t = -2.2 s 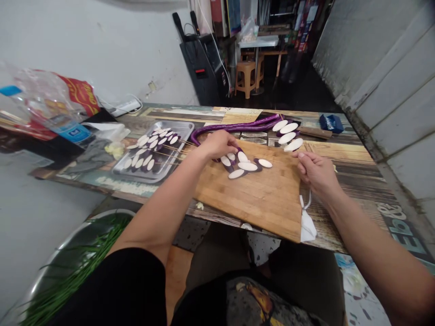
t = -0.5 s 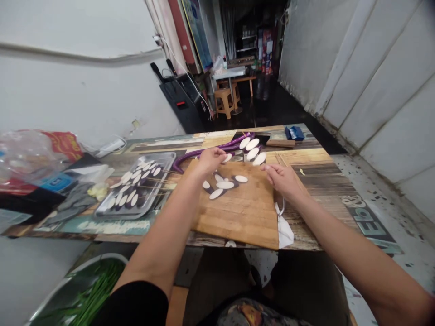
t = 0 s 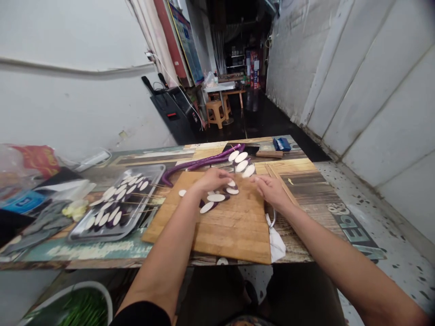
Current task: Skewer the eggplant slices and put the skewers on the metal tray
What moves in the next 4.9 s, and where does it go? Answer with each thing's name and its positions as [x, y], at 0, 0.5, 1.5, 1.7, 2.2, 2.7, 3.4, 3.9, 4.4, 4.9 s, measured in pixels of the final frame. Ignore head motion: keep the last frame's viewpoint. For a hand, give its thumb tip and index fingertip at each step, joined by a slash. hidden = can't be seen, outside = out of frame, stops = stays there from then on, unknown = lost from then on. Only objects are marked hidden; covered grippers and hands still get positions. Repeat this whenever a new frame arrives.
skewer loaded with eggplant slices: [242, 165] [245, 167] [239, 166] [203, 172] [133, 182] [137, 180] stops
bamboo skewer: hidden hidden hidden hidden hidden hidden hidden [292, 186] [240, 179] [238, 191]
oval eggplant slice: [231, 183] hidden hidden hidden hidden hidden [233, 185] [235, 192] [219, 165] [215, 160]
left hand: [233, 181]/[235, 179] [235, 177]/[234, 179] [238, 176]/[235, 180] [240, 177]/[238, 180] unknown

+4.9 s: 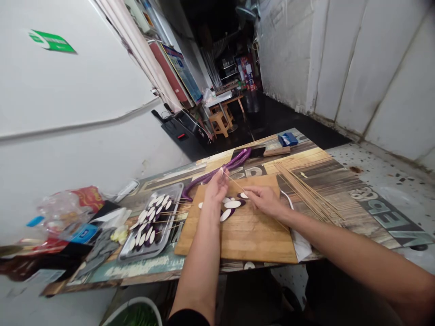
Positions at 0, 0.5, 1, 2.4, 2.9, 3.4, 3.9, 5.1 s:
bamboo skewer: [250, 195] [249, 196] [250, 196] [250, 196] [251, 195] [252, 196] [256, 187] [255, 177]
oval eggplant slice: [224, 169] [225, 170] [225, 170] [224, 171] [226, 170] [228, 170] [245, 174] [250, 175]
left hand: [222, 171]/[223, 169] [223, 171]/[224, 169] [223, 171]/[224, 169] [224, 171]/[225, 169] [226, 171]/[227, 169] [228, 171]/[230, 170] [246, 173]/[246, 172] [246, 191]/[245, 190]
right hand: [246, 192]/[240, 190] [247, 193]/[238, 191] [247, 193]/[239, 191] [248, 193]/[239, 192] [248, 192]/[240, 191] [247, 191]/[239, 190] [251, 181]/[244, 183] [255, 177]/[253, 181]

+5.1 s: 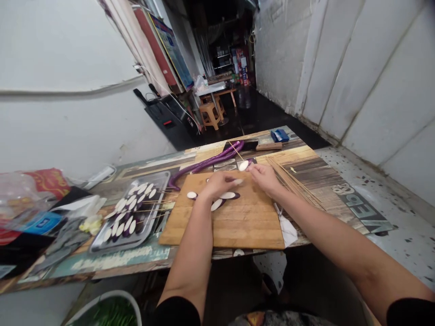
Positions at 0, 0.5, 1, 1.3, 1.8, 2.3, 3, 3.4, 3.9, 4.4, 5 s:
bamboo skewer: [249, 168] [239, 182] [238, 184] [238, 184] [238, 184] [239, 184] [247, 172] [248, 172] [241, 176] [237, 182] [238, 182]
oval eggplant slice: [244, 166] [234, 180] [233, 183] [233, 184] [234, 184] [234, 183] [242, 170] [243, 169] [236, 174] [234, 181] [234, 181]
oval eggplant slice: [237, 182] [208, 159] [204, 159] [204, 160] [206, 159] [210, 159] [242, 161] [243, 161] [232, 166] [226, 173] [226, 174]
oval eggplant slice: [228, 196] [228, 196] [228, 196] [228, 196] [228, 196] [228, 196] [228, 196] [233, 191] [208, 164] [203, 162] [201, 161]
left hand: [239, 181]/[237, 182] [208, 163]/[208, 161] [204, 164]/[204, 161] [204, 163]/[204, 161] [206, 162]/[205, 161] [209, 163]/[208, 161] [229, 170]/[230, 168] [238, 193]/[236, 188] [214, 163]/[212, 158] [202, 160]/[203, 158] [202, 160]/[202, 159]
right hand: [250, 168]/[246, 172] [239, 182]/[236, 185] [239, 184]/[236, 188] [238, 184]/[235, 190] [239, 184]/[235, 190] [240, 184]/[236, 189] [247, 172]/[243, 176] [248, 172]/[245, 176] [243, 177]/[238, 181] [239, 183]/[234, 185] [239, 183]/[236, 185]

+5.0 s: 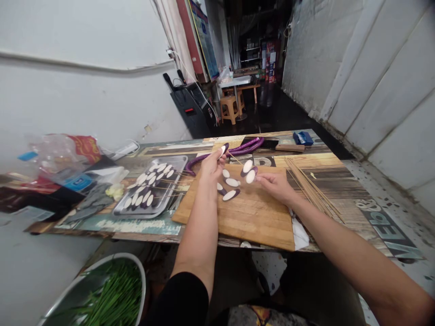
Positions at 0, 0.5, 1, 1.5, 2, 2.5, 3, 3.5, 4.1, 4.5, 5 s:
bamboo skewer: [255, 177] [255, 178] [256, 178] [257, 178] [261, 172] [262, 170] [262, 170] [256, 176] [253, 179] stops
oval eggplant slice: [251, 176] [251, 176] [251, 177] [252, 176] [257, 168] [258, 167] [258, 167] [252, 174] [249, 178] stops
oval eggplant slice: [247, 167] [248, 167] [248, 167] [250, 167] [256, 159] [259, 159] [258, 158] [250, 164] [246, 169] stops
oval eggplant slice: [222, 150] [223, 151] [225, 152] [232, 153] [247, 158] [249, 157] [248, 157] [240, 164] [237, 170] stops
oval eggplant slice: [232, 182] [232, 182] [232, 182] [232, 182] [232, 182] [235, 182] [234, 162] [225, 153] stops
left hand: [222, 149]/[223, 149] [222, 150]/[223, 150] [224, 151]/[224, 151] [235, 153]/[234, 153] [235, 153]/[236, 155] [238, 185]/[239, 181] [236, 157]/[236, 159] [230, 157]/[226, 147] [223, 153]/[222, 149] stops
right hand: [257, 179]/[252, 180] [257, 179]/[252, 180] [257, 179]/[253, 182] [259, 178]/[254, 182] [263, 172]/[256, 174] [265, 171]/[259, 175] [263, 171]/[257, 175] [258, 177]/[252, 178] [256, 180]/[250, 183] stops

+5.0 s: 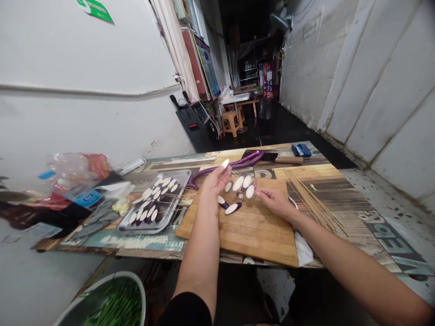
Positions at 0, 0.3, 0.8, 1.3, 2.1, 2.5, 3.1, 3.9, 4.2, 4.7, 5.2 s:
bamboo skewer: [255, 192] [255, 192] [255, 192] [255, 192] [255, 192] [255, 192] [256, 191] [258, 185] [257, 187] [264, 181] [264, 182]
oval eggplant slice: [250, 191] [250, 191] [250, 191] [250, 191] [250, 191] [251, 191] [252, 190] [255, 183] [253, 185] [261, 177] [260, 178]
oval eggplant slice: [247, 182] [247, 181] [247, 181] [247, 181] [247, 181] [248, 181] [249, 180] [253, 174] [251, 176] [261, 169] [260, 170]
oval eggplant slice: [238, 184] [238, 183] [238, 184] [239, 183] [238, 183] [239, 183] [240, 181] [244, 173] [242, 175] [252, 167] [252, 168]
oval eggplant slice: [225, 164] [225, 164] [225, 163] [225, 164] [225, 164] [227, 165] [231, 164] [243, 163] [240, 167] [254, 158] [253, 161]
left hand: [223, 168]/[224, 163] [224, 168]/[225, 164] [223, 168]/[225, 164] [223, 168]/[224, 164] [224, 168]/[224, 163] [226, 168]/[227, 164] [231, 168]/[232, 164] [237, 165]/[241, 163] [235, 164]/[239, 165] [226, 175]/[222, 174] [239, 194]/[240, 189]
right hand: [256, 193]/[251, 196] [257, 193]/[252, 196] [257, 193]/[251, 196] [257, 193]/[252, 196] [257, 193]/[251, 196] [258, 192]/[253, 197] [258, 191]/[253, 194] [260, 186]/[254, 191] [259, 187]/[253, 190] [266, 181]/[260, 184] [265, 182]/[261, 184]

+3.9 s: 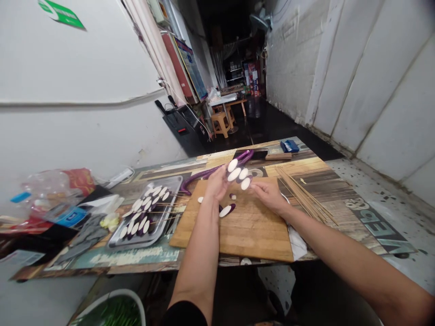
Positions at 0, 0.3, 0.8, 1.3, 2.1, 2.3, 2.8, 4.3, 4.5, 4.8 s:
bamboo skewer: [249, 185] [249, 187] [255, 180] [255, 181] [255, 180] [256, 181] [266, 173] [240, 185] [201, 186] [165, 193]
oval eggplant slice: [246, 183] [244, 185] [252, 177] [251, 177] [252, 178] [252, 177] [263, 167] [239, 182] [200, 182] hidden
oval eggplant slice: [243, 174] [241, 176] [251, 169] [250, 169] [251, 169] [252, 169] [264, 161] [234, 175] [194, 180] hidden
oval eggplant slice: [235, 174] [233, 177] [242, 168] [242, 169] [243, 168] [243, 168] [257, 157] [229, 175] [190, 180] hidden
oval eggplant slice: [232, 165] [230, 169] [243, 159] [242, 161] [243, 160] [243, 161] [259, 151] [223, 168] [184, 178] hidden
left hand: [227, 167]/[231, 164] [225, 166]/[229, 166] [217, 178]/[214, 177] [232, 196]/[232, 190] [201, 207]/[206, 198] [203, 205]/[207, 200] [205, 194]/[209, 189] [226, 208]/[229, 217] [229, 210]/[231, 216] unknown
right hand: [251, 186]/[246, 191] [251, 187]/[245, 190] [257, 180]/[251, 183] [256, 181]/[252, 183] [257, 181]/[253, 183] [257, 181]/[253, 183] [266, 173]/[263, 175] [244, 188]/[247, 187] [205, 190]/[209, 189] [173, 192]/[175, 194]

